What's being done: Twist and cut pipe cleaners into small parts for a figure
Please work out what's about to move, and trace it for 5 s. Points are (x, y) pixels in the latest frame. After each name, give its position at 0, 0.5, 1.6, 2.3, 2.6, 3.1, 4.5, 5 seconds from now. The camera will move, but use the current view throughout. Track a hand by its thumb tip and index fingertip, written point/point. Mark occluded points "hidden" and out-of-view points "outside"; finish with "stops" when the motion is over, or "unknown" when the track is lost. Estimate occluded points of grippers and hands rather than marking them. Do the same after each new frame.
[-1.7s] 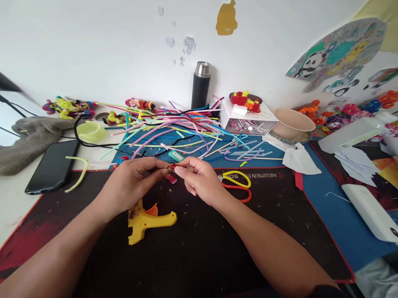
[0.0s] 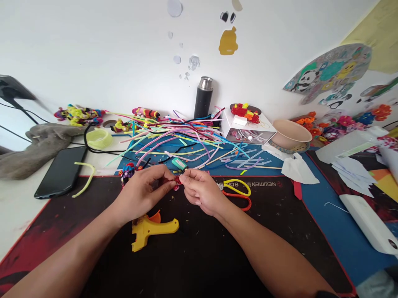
left hand: (177, 181)/(173, 186) (178, 179)/(176, 183) (177, 176)/(172, 183) (178, 179)/(175, 184) (177, 177)/(175, 185) (178, 175)/(173, 181) (176, 183)/(175, 179) (179, 186)/(181, 178)

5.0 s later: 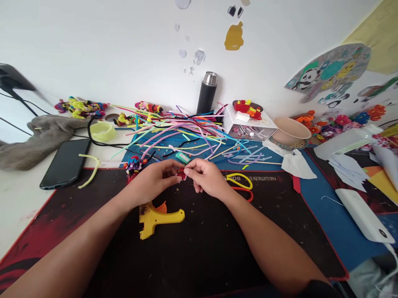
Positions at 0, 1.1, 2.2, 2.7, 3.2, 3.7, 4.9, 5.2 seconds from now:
small red twisted pipe cleaner piece: (182, 173) (180, 168) (181, 168) (181, 166) (181, 167) (181, 167) (183, 166) (184, 165)
left hand: (185, 178)/(186, 171) (184, 165)/(178, 165) (186, 168)/(180, 167) (184, 165)/(178, 166) (184, 167)/(178, 166) (185, 166)/(179, 166) (185, 168)/(182, 165) (180, 175)/(180, 177)

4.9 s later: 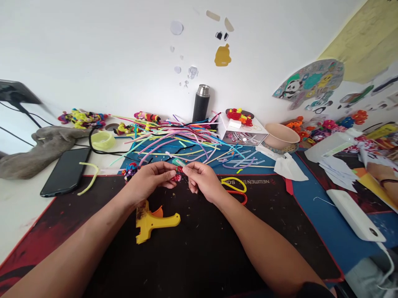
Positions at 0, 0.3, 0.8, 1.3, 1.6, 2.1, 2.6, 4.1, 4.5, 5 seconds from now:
left hand: (180, 172)/(178, 170) (176, 179)/(176, 181) (179, 172)/(179, 171) (167, 170)/(168, 170) (167, 174)/(169, 176) (168, 175)/(171, 178) (158, 157)/(161, 160) (182, 175)/(179, 176) (183, 174)/(179, 174) (184, 173)/(179, 175)

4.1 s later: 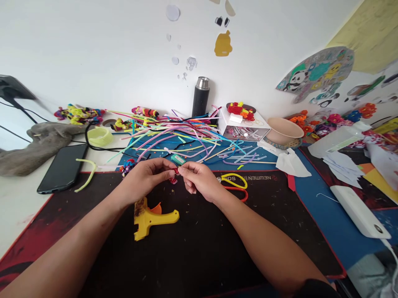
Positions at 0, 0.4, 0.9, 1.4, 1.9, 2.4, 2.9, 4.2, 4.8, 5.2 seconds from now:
left hand: (180, 172)/(178, 172) (181, 170)/(177, 171) (182, 170)/(178, 171) (182, 171)/(176, 172) (182, 169)/(177, 170) (181, 169)/(178, 169) (175, 169)/(173, 170) (175, 166)/(171, 164) (182, 171)/(179, 166) (180, 165)/(175, 163)

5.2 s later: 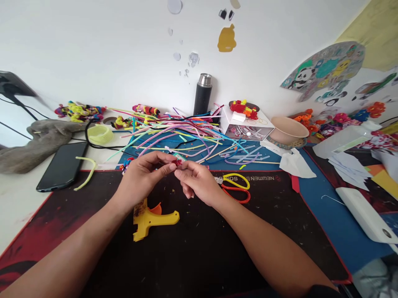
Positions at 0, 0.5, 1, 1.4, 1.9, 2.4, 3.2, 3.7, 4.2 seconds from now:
small red twisted pipe cleaner piece: (179, 164) (147, 141) (166, 154) (178, 165) stops
left hand: (181, 164)/(175, 162) (150, 141)/(148, 146) (164, 152)/(162, 155) (178, 166)/(175, 164) (180, 166)/(175, 169) (177, 169)/(176, 168) (175, 170)/(175, 170) (178, 167)/(175, 168) (180, 163)/(176, 167)
right hand: (174, 169)/(177, 173) (197, 148)/(203, 164) (171, 176)/(170, 176) (179, 164)/(179, 170) (180, 163)/(180, 174) (180, 165)/(179, 171) stops

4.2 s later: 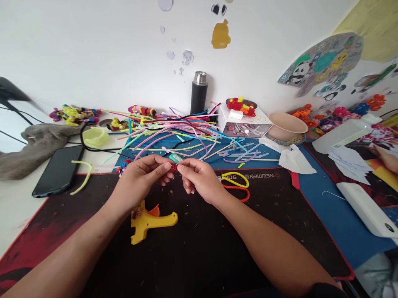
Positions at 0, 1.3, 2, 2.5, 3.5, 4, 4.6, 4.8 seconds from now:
left hand: (175, 163)/(173, 168) (175, 169)/(174, 171) (176, 166)/(174, 168) (176, 174)/(178, 167) (175, 168)/(169, 175) (172, 169)/(167, 175) stops
right hand: (176, 165)/(177, 169) (177, 163)/(179, 172) (175, 167)/(178, 171) (176, 166)/(181, 174) (175, 169)/(178, 176) stops

